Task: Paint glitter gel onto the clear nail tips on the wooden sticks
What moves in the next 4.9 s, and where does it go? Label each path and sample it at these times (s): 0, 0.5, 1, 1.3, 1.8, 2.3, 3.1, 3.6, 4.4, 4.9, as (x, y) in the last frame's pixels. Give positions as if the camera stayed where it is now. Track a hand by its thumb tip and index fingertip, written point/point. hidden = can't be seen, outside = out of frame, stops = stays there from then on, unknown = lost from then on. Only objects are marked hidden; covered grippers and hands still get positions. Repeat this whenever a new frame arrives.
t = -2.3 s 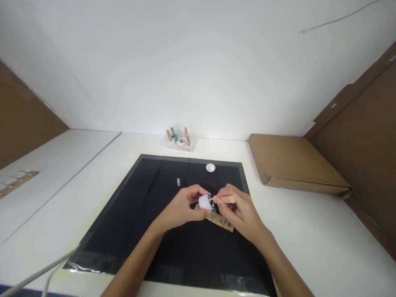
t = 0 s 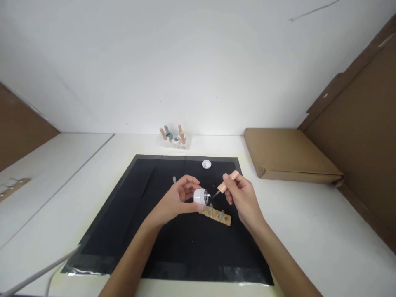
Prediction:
small white glitter gel jar: (201, 197) (198, 197) (198, 197) (196, 197) (197, 198) (200, 199) (197, 198) (198, 197) (194, 189) (191, 190)
peach-handled nail brush: (226, 184) (221, 188) (218, 194) (217, 196) (217, 195) (217, 195) (222, 189) (219, 197) (230, 184) (221, 196)
left hand: (204, 210)/(198, 187) (203, 202)/(201, 193) (203, 205)/(202, 193) (201, 203)/(201, 193) (201, 205)/(203, 191) (202, 209)/(206, 192) (199, 208)/(204, 190) (200, 206)/(202, 190) (192, 194)/(197, 180) (191, 197)/(196, 181)
right hand: (224, 173)/(227, 188) (216, 185)/(219, 195) (212, 195)/(212, 201) (212, 198)/(209, 203) (211, 199)/(211, 205) (212, 199)/(214, 208) (219, 182)/(223, 195) (214, 196)/(213, 207) (230, 183)/(228, 187) (219, 197)/(217, 195)

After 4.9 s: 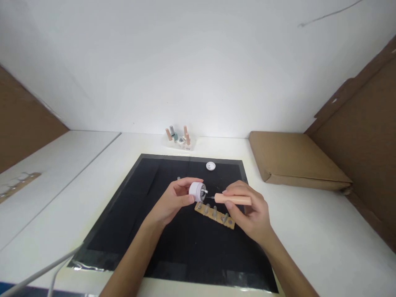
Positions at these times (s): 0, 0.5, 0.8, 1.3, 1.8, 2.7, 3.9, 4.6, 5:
small white glitter gel jar: (197, 191) (199, 193) (204, 195) (210, 195) (212, 195) (209, 188) (199, 193) (193, 191) (193, 191)
peach-handled nail brush: (229, 199) (223, 201) (223, 203) (223, 200) (224, 193) (232, 185) stops
left hand: (198, 198)/(202, 182) (199, 200)/(204, 184) (202, 202)/(207, 186) (202, 202)/(208, 186) (202, 202)/(208, 185) (207, 196)/(205, 182) (197, 194)/(197, 185) (180, 185)/(178, 179) (183, 179)/(183, 180)
right hand: (226, 200)/(224, 197) (220, 203)/(214, 201) (220, 202)/(213, 200) (219, 202)/(215, 209) (223, 188)/(219, 199) (233, 176)/(229, 192) (235, 175)/(231, 185) stops

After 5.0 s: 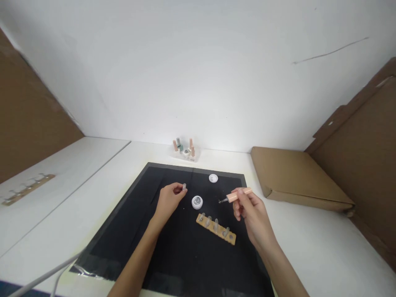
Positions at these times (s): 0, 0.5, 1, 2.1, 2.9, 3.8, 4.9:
peach-handled nail brush: (236, 196) (235, 209) (234, 212) (234, 213) (239, 212) (237, 207) (239, 213)
clear nail tip on small metal stand: (184, 187) (209, 204) (211, 209) (210, 209) (210, 208) (217, 220) (217, 217)
left hand: (188, 189)/(187, 190) (211, 207)/(211, 212) (210, 209)/(211, 223) (210, 209)/(211, 221) (211, 208)/(211, 217) (219, 224)/(219, 224) (218, 222)/(218, 221)
right hand: (238, 188)/(232, 195) (236, 208)/(230, 208) (231, 208)/(226, 210) (230, 213)/(225, 212) (235, 207)/(230, 212) (233, 200)/(234, 213) (235, 206)/(236, 221)

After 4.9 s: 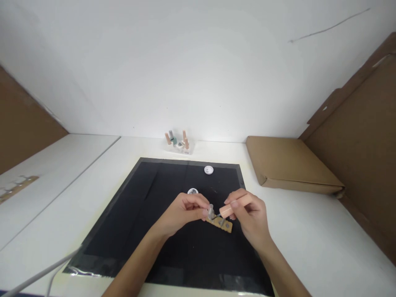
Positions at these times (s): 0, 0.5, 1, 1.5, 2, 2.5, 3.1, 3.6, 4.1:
peach-handled nail brush: (233, 206) (232, 199) (229, 203) (237, 196) (234, 196) (234, 198) (233, 198) stops
clear nail tip on small metal stand: (210, 211) (209, 214) (208, 211) (199, 199) (182, 189) (178, 188) stops
left hand: (212, 215)/(212, 215) (211, 215)/(210, 218) (210, 214)/(210, 218) (202, 196)/(204, 199) (181, 186)/(184, 186) (174, 188)/(179, 181) (188, 201)/(195, 182) (196, 200)/(196, 189) (199, 205)/(201, 189)
right hand: (229, 199)/(230, 214) (228, 192)/(229, 205) (224, 198)/(224, 209) (237, 188)/(235, 203) (231, 188)/(231, 204) (231, 189)/(230, 204) (231, 188)/(231, 205) (228, 193)/(225, 206) (228, 194)/(225, 206)

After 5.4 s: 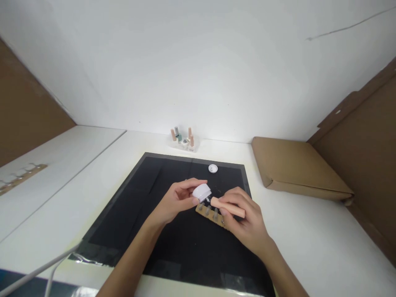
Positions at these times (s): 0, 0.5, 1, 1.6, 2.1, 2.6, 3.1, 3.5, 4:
peach-handled nail brush: (225, 206) (226, 201) (227, 199) (228, 200) (234, 200) (224, 207) (224, 208) (223, 204) (223, 201)
right hand: (222, 207)/(217, 205) (224, 201)/(220, 199) (225, 198)/(220, 198) (227, 195)/(222, 201) (231, 198)/(228, 197) (223, 208)/(216, 207) (222, 208)/(216, 207) (220, 205)/(215, 204) (223, 199)/(216, 202)

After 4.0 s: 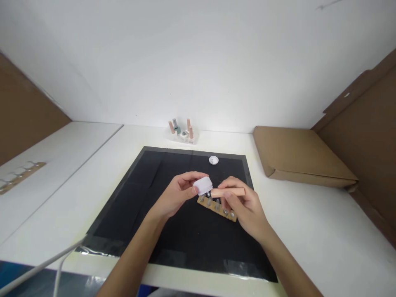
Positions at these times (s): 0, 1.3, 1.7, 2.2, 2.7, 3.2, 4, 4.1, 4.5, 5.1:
small white glitter gel jar: (203, 186) (187, 167) (181, 162) (175, 169) (177, 174) stops
peach-handled nail brush: (225, 192) (230, 183) (233, 181) (232, 180) (231, 178) (229, 178) (235, 178) (234, 180) (234, 181) (247, 188)
clear nail tip on small metal stand: (185, 175) (185, 175) (185, 175) (185, 175) (185, 175) (185, 175) (185, 176) (184, 176) (185, 177) (209, 168)
left hand: (201, 188)/(208, 177) (184, 167)/(188, 161) (185, 165)/(179, 158) (178, 173)/(167, 158) (175, 183)/(171, 158) (183, 182)/(182, 170) (181, 184)/(183, 182) (181, 183)/(184, 181) (185, 180)/(187, 179) (219, 172)/(216, 172)
right hand: (225, 190)/(218, 193) (234, 173)/(225, 183) (237, 172)/(229, 180) (236, 172)/(227, 180) (237, 171)/(229, 177) (233, 169)/(226, 177) (240, 171)/(232, 177) (240, 171)/(232, 177) (239, 174)/(230, 180) (257, 183)/(241, 182)

